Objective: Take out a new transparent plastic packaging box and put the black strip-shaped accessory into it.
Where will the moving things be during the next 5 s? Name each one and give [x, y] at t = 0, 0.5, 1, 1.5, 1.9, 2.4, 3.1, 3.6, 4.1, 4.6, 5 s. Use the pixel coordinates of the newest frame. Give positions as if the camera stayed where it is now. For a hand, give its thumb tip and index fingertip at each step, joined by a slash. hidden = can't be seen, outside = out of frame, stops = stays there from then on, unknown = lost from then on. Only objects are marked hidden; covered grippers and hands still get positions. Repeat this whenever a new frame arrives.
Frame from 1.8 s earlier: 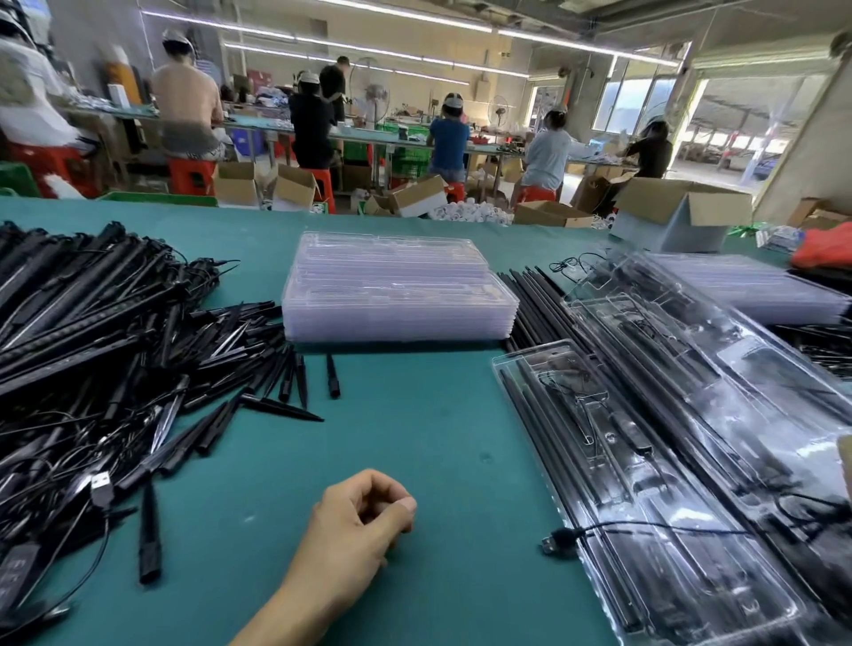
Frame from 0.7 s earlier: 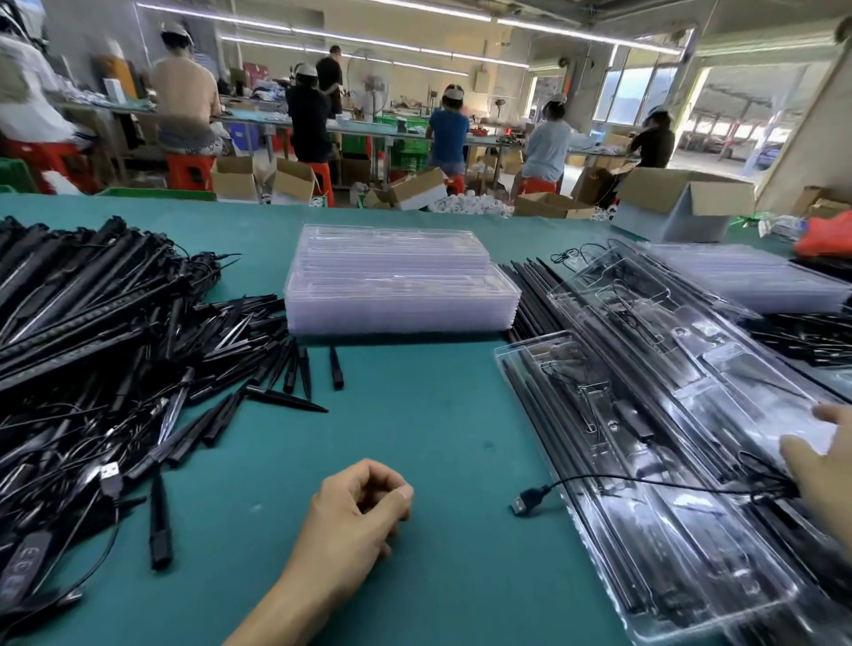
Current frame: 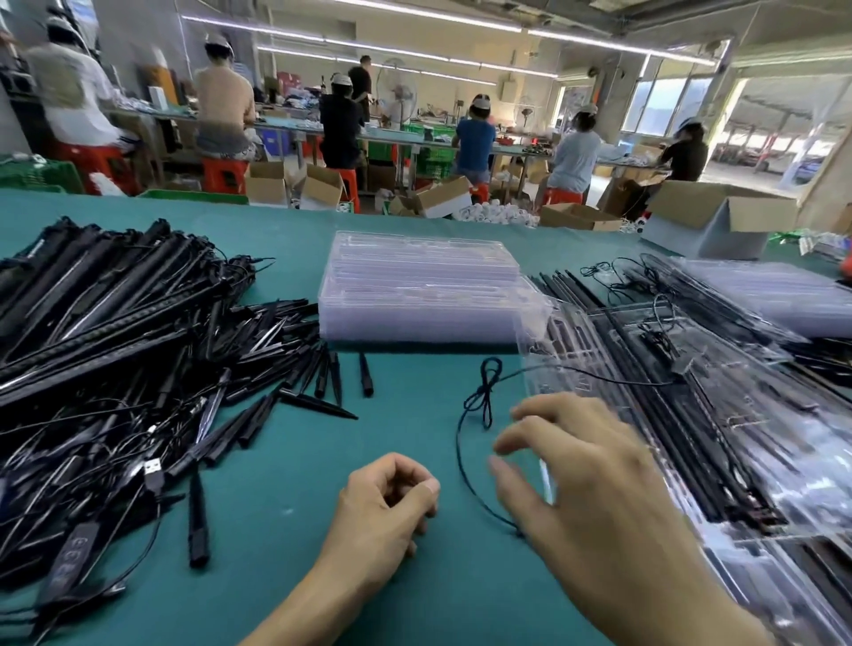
clear plastic clamshell packaging box: [686, 413] [686, 413] [686, 413] [686, 413] [686, 413] [702, 410] [426, 458] [400, 444] [389, 440] [385, 458] [385, 458]
black light bars with USB cable: [679, 420] [679, 420] [679, 420] [707, 422] [695, 417] [696, 424] [415, 483] [393, 460] [385, 452] [388, 469] [391, 474]
left hand: [430, 483]/[430, 493] [381, 448]/[382, 459] [374, 444]/[374, 454] [377, 447]/[377, 455] [401, 446]/[394, 462] [637, 491]/[603, 459] [248, 379]/[253, 355] [242, 355]/[250, 328] [268, 365]/[278, 332] [300, 325]/[282, 336] [350, 317]/[349, 326]
right hand: [495, 464]/[502, 461] [398, 385]/[392, 385] [428, 373]/[421, 360] [517, 432]/[508, 423] [515, 459]/[518, 427] [822, 506]/outside outside/[506, 641] [329, 455]/[343, 398] [327, 208]/[316, 203] [306, 147]/[300, 129] [364, 180]/[367, 158]

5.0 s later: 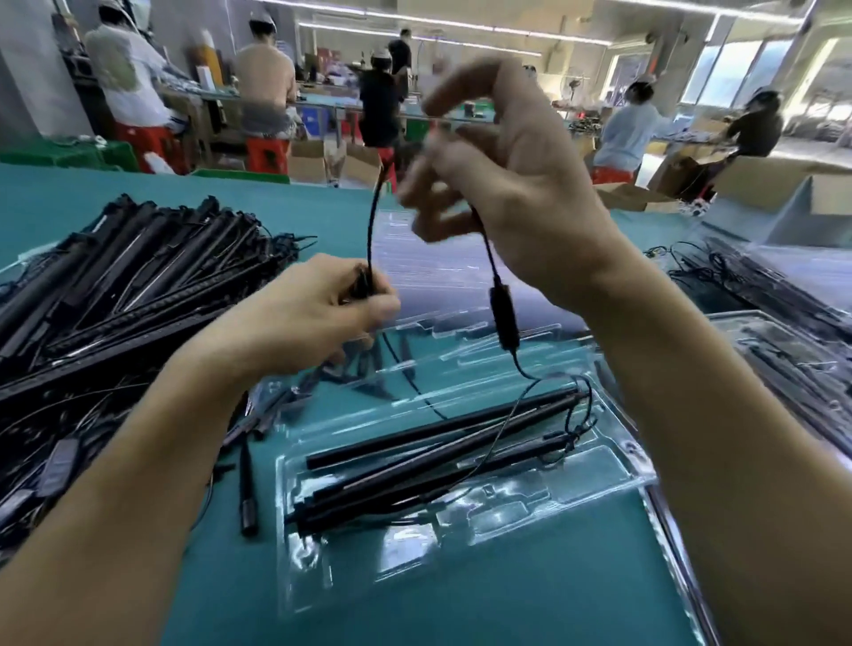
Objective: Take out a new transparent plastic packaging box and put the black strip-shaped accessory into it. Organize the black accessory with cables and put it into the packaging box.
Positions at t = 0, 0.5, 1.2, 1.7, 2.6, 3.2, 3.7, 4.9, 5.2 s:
black light bars with USB cable: [437, 459] [425, 471] [443, 476] [449, 462] [448, 463] [447, 463] [460, 453] [444, 455] [432, 457]
left hand: [401, 297]/[398, 307] [282, 298]/[289, 306] [323, 491]/[246, 518] [426, 483]/[424, 480] [411, 488]/[422, 452] [406, 492]/[399, 488] [397, 475]/[394, 474] [326, 482]/[352, 469] [312, 460]/[331, 450]
right hand: [428, 149]/[432, 123] [477, 431]/[470, 427] [512, 495]/[480, 434] [537, 509]/[531, 494] [528, 473]/[492, 437] [533, 484]/[532, 472] [516, 624]/[523, 618] [524, 463]/[511, 460] [528, 462]/[515, 460]

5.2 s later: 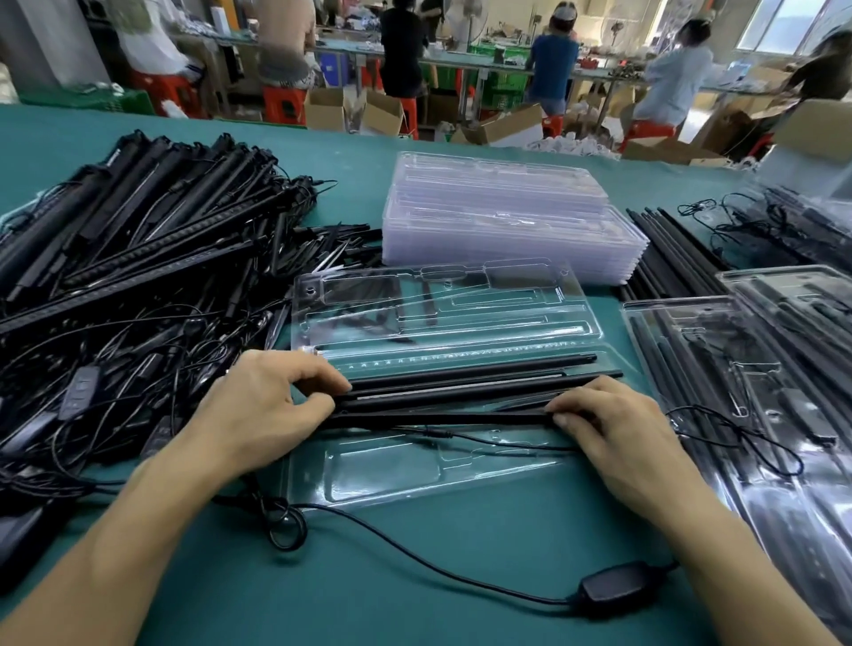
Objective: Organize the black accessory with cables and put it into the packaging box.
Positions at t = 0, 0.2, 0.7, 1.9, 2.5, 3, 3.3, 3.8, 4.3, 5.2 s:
black light bars with USB cable: [459, 396] [456, 396] [444, 383] [443, 397] [455, 398] [460, 398] [467, 396] [462, 396] [458, 395] [466, 401]
left hand: [331, 399]/[351, 390] [355, 443]/[359, 396] [377, 425]/[367, 397] [359, 377]/[350, 394] [404, 423]/[405, 388] [402, 421]/[395, 393] [402, 415]/[404, 388] [405, 426]/[407, 380] [403, 422]/[398, 382] [400, 416]/[399, 387]
right hand: [557, 413]/[543, 411] [556, 411]/[544, 408] [562, 350]/[557, 361] [525, 409]/[515, 386] [462, 381]/[457, 385] [546, 344]/[553, 335] [650, 394]/[659, 403] [543, 393]/[530, 372] [549, 384]/[554, 377] [561, 415]/[576, 419]

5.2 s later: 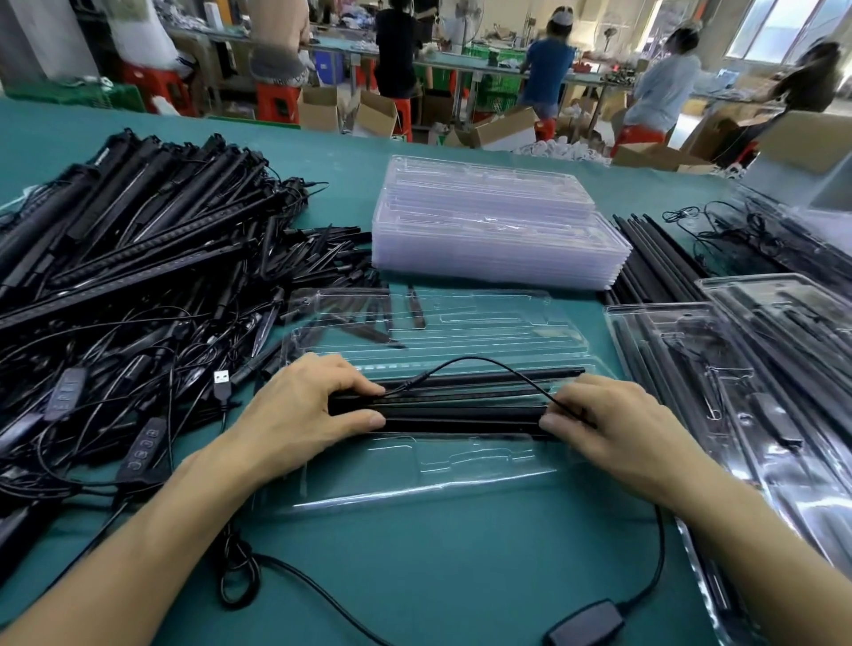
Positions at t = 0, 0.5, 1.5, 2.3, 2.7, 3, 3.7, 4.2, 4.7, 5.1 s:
left hand: [385, 418]/[386, 389] [381, 420]/[386, 388] [406, 420]/[402, 418] [414, 416]/[417, 388] [412, 418]/[417, 389] [418, 414]/[405, 381] [394, 411]/[394, 410] stops
right hand: [542, 417]/[557, 421] [582, 404]/[563, 389] [569, 390]/[560, 383] [537, 432]/[541, 418] [528, 430]/[509, 364] [526, 433]/[508, 377] [531, 432]/[531, 428] [550, 408]/[551, 411] [569, 472]/[554, 388] outside/[567, 605]

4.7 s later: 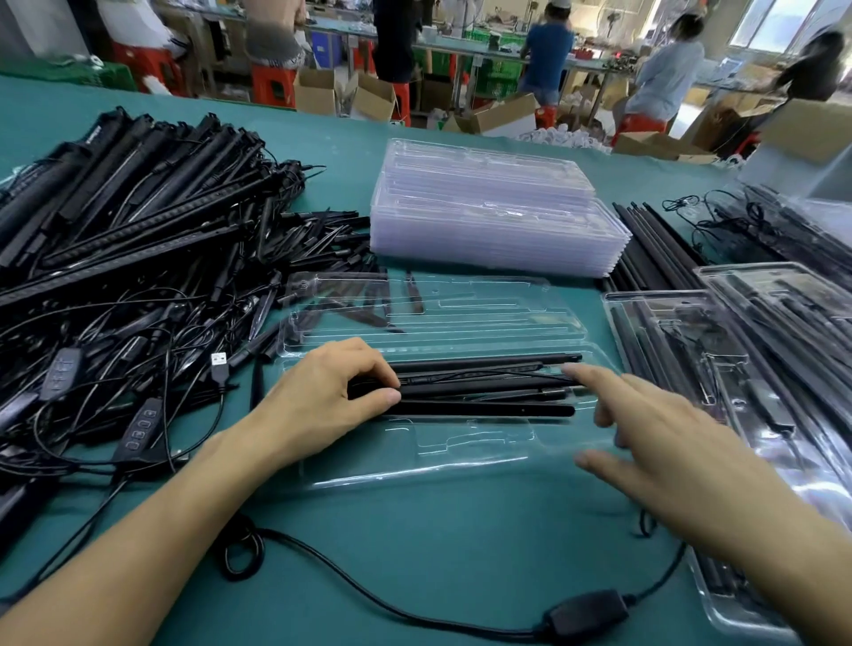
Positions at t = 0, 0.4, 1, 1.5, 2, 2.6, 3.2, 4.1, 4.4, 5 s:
left hand: [396, 393]/[396, 391] [396, 394]/[395, 391] [400, 395]/[397, 390] [403, 391]/[416, 369] [480, 428]/[456, 384] [481, 435]/[457, 371] [446, 395]/[435, 377] [434, 391]/[429, 382] [435, 398]/[428, 383] [432, 401]/[426, 385]
right hand: [567, 453]/[553, 371] [589, 641]/[563, 581] [476, 417]/[472, 424] [472, 436]/[476, 438] [456, 434]/[477, 431] [509, 446]/[505, 439] [471, 397]/[461, 361] [617, 553]/[625, 465] [625, 526]/[633, 516] [588, 401]/[570, 402]

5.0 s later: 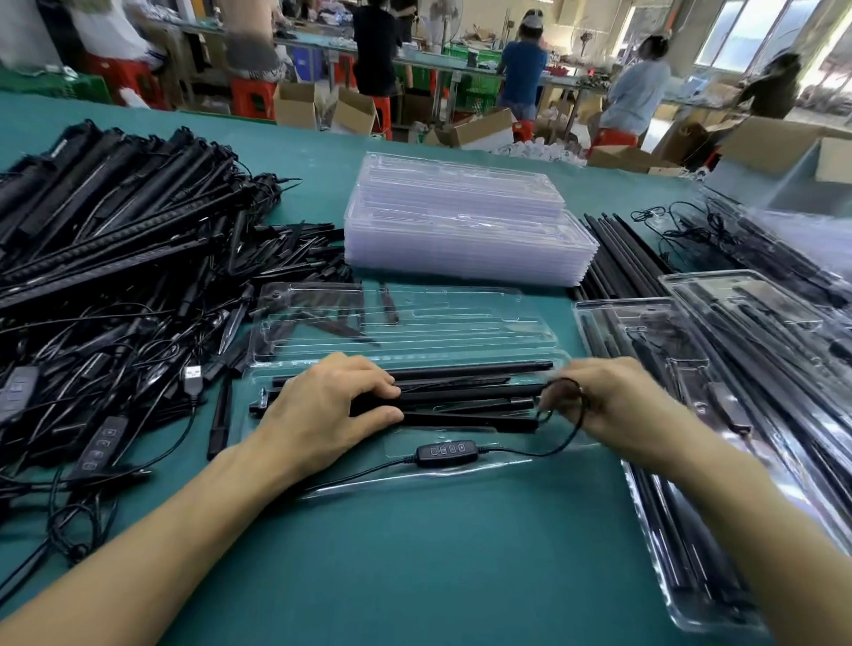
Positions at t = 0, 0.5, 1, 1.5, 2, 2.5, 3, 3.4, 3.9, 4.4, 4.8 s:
left hand: [403, 412]/[397, 396] [416, 394]/[398, 397] [425, 397]/[395, 400] [439, 408]/[406, 408] [408, 458]/[392, 451] [374, 487]/[360, 474] [381, 458]/[368, 456] [568, 425]/[562, 357] [565, 444]/[537, 408] [564, 448]/[544, 418] [564, 445]/[541, 425]
right hand: [555, 408]/[538, 410] [552, 465]/[544, 413] [545, 437]/[544, 378] [562, 423]/[532, 374] [544, 428]/[535, 346] [539, 430]/[529, 341] [574, 436]/[548, 352] [566, 446]/[549, 432] [574, 447]/[572, 417] [575, 449]/[562, 430] [577, 442]/[566, 431]

